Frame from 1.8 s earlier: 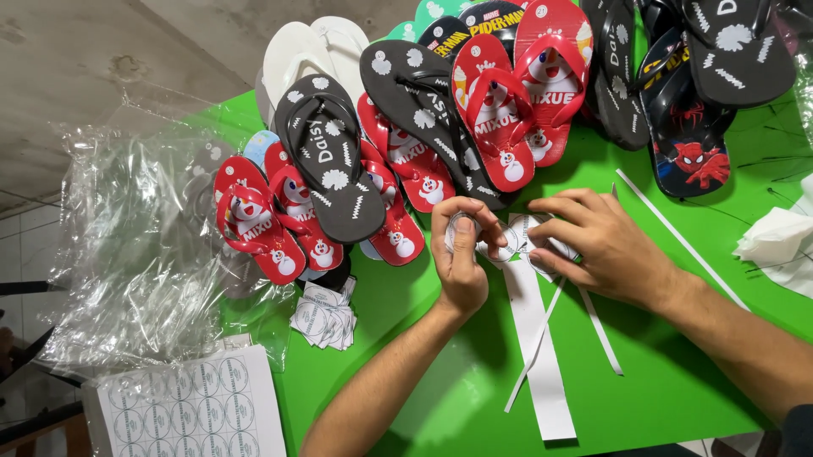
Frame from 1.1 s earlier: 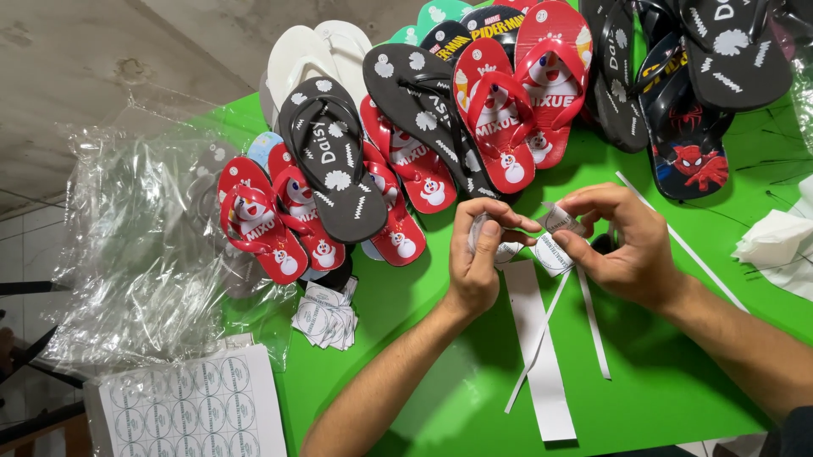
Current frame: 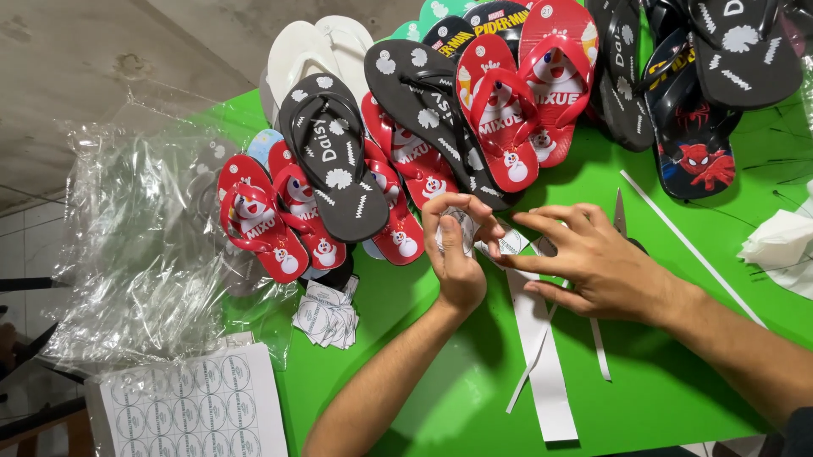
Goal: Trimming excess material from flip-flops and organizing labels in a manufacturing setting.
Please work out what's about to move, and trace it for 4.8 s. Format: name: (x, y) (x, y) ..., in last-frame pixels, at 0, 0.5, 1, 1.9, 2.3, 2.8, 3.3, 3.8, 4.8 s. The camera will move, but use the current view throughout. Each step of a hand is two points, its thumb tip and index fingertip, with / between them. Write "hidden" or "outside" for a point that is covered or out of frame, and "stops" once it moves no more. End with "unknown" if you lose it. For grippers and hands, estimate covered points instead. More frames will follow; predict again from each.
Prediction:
stack of cut paper labels: (457, 231) (459, 233) (468, 236) (537, 252) (478, 234) (498, 247) (499, 238) (498, 229) (498, 238)
left hand: (448, 217)/(466, 203) (457, 218)/(474, 211) (472, 220)/(492, 214) (536, 245)/(554, 205) (489, 219)/(502, 224) (493, 215)/(514, 229) (485, 217)/(516, 218) (512, 218)/(531, 195) (494, 214)/(522, 218)
right hand: (529, 290)/(498, 259) (526, 297)/(497, 252) (557, 254)/(551, 253) (537, 267)/(537, 263) (570, 244)/(552, 229) (562, 255)/(562, 238) (591, 227)/(586, 224) (550, 265)/(532, 236) (550, 263)/(546, 244)

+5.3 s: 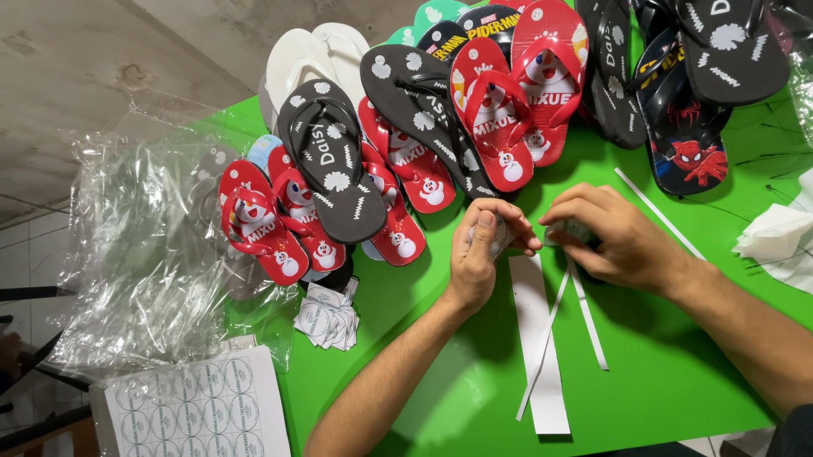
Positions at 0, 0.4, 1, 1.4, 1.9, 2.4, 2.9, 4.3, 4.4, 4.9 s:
stack of cut paper labels: (495, 236) (492, 237) (531, 248) (536, 252) (531, 259) (525, 257) (530, 259) (442, 301) (420, 305) (404, 314)
left hand: (488, 213)/(514, 219) (506, 220)/(519, 218) (505, 229)/(551, 225) (524, 237)/(560, 218) (510, 222)/(550, 206) (502, 219)/(539, 204) (496, 220)/(538, 204) (434, 314)/(427, 304) (411, 319)/(405, 309) (393, 324)/(384, 310)
right hand: (558, 239)/(545, 221) (584, 208)/(583, 201) (556, 251)/(564, 241) (546, 243)/(552, 239) (530, 269)/(537, 270) (526, 273)/(529, 271) (530, 277)/(532, 273) (539, 293)/(539, 286) (554, 262)/(547, 252) (556, 389)/(537, 356)

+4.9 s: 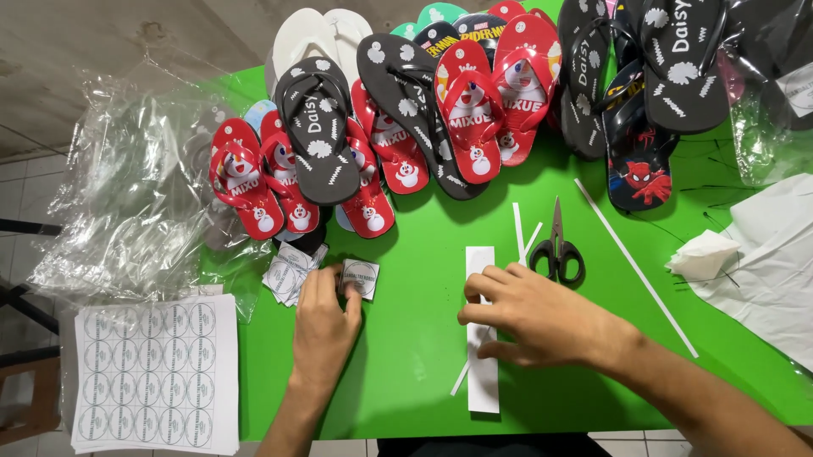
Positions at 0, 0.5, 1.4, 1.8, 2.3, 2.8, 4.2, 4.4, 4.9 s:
bunch of white paper strips: (481, 330) (481, 330) (480, 315) (484, 320) (593, 289) (663, 301) stops
black-handled scissors: (556, 245) (556, 245) (556, 245) (556, 245) (556, 245) (556, 245) (643, 230) (647, 233) (633, 234)
left hand: (347, 285)/(341, 272) (444, 362)/(445, 345) (458, 380)/(463, 363) (450, 372)/(455, 362) (456, 373)/(443, 305) (510, 322)/(486, 252) (562, 370)/(553, 281) (508, 358)/(463, 278) (600, 392)/(624, 335)
right hand: (480, 358)/(468, 326) (480, 383)/(496, 308) (484, 346)/(481, 314) (487, 342)/(481, 324) (596, 308)/(599, 290) (601, 304)/(612, 269) (633, 267)/(650, 226) (643, 271)/(652, 228) (632, 272)/(635, 229)

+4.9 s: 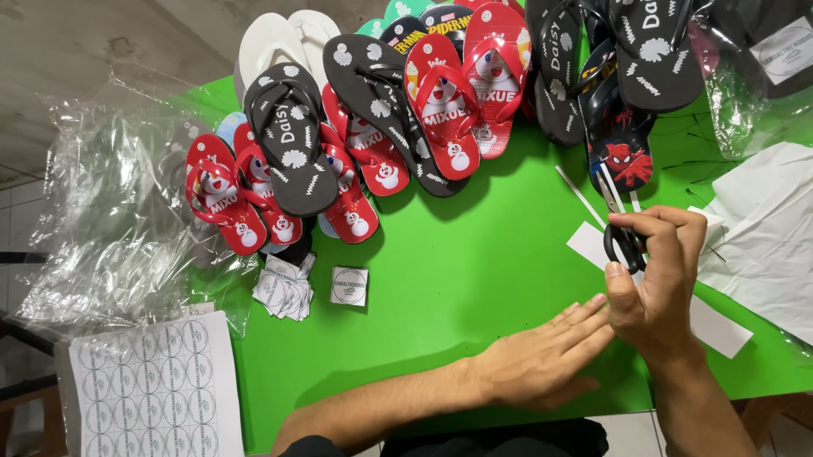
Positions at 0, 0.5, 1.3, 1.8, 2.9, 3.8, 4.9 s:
stack of cut paper labels: (349, 286) (349, 286) (349, 286) (356, 288) (356, 284) (365, 291) (304, 326)
black-handled scissors: (619, 223) (534, 266) (522, 271) stops
left hand: (596, 383)/(616, 325) (525, 401)/(504, 385) (382, 295)/(343, 271) (368, 298)/(350, 288) (347, 299)/(340, 270) (377, 297)/(343, 289) (315, 330)/(299, 310)
right hand: (618, 264)/(619, 220) (533, 306)/(525, 264) (516, 312)/(512, 267) stops

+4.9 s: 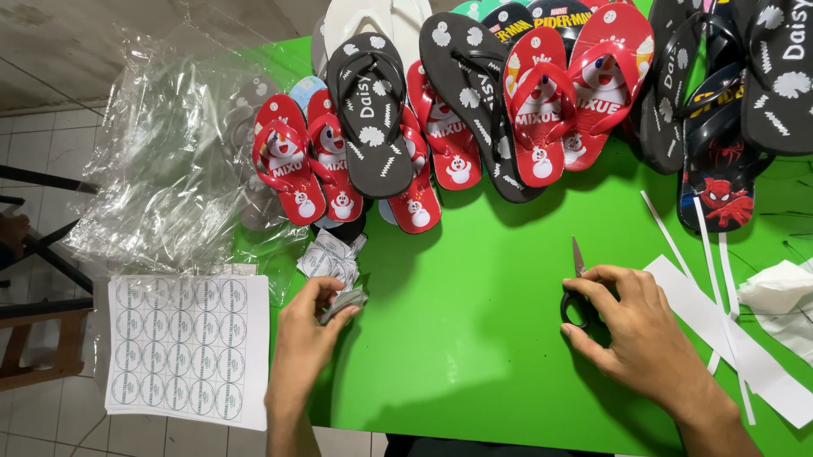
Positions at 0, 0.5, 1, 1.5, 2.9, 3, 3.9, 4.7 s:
stack of cut paper labels: (343, 305) (327, 291) stops
black-handled scissors: (581, 287) (582, 287) (584, 291) (591, 307) (532, 282) (535, 271) (519, 280) (522, 280)
black Daisy flip-flop: (370, 114) (370, 114) (370, 114) (367, 114) (435, 183) (448, 173) (457, 191) (423, 205)
left hand: (357, 312)/(343, 289) (339, 301)/(315, 270) (372, 236)/(351, 203) (360, 185)/(363, 185) (474, 271)/(477, 238) (468, 269)/(469, 242) (491, 271)/(483, 248) (481, 264)/(472, 251)
right hand: (567, 333)/(569, 284) (567, 332)/(570, 282) (580, 321)/(581, 285) (597, 336)/(605, 295) (510, 304)/(517, 264) (517, 294)/(518, 255) (498, 293)/(503, 267) (505, 303)/(503, 265)

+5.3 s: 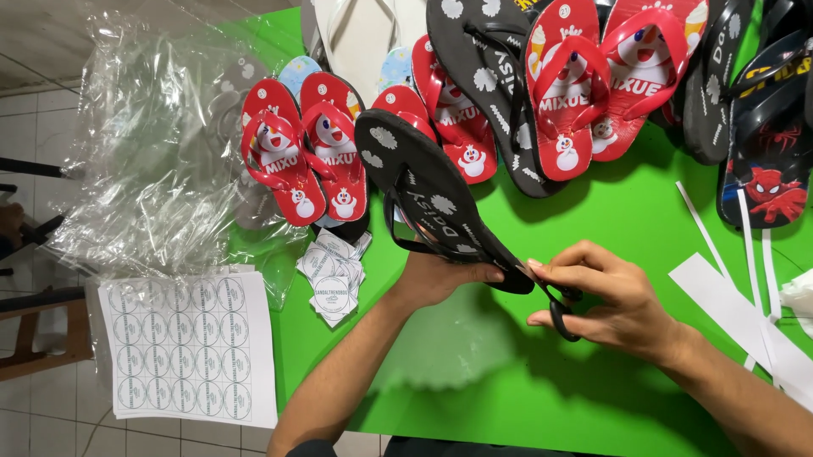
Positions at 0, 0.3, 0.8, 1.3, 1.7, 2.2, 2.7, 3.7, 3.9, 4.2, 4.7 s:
black Daisy flip-flop: (437, 203) (438, 204) (442, 213) (442, 219) (441, 223) (439, 226) (444, 224) (443, 215) (442, 216) (433, 212) (429, 212)
right hand: (534, 312)/(534, 273) (532, 320)/(536, 267) (529, 319)/(532, 278) (531, 314)/(536, 281) (531, 323)/(542, 273) (528, 328)/(536, 288) (531, 324)/(552, 283) (531, 316)/(561, 274) (530, 318)/(565, 291) (539, 305)/(541, 287) (535, 321)/(554, 288)

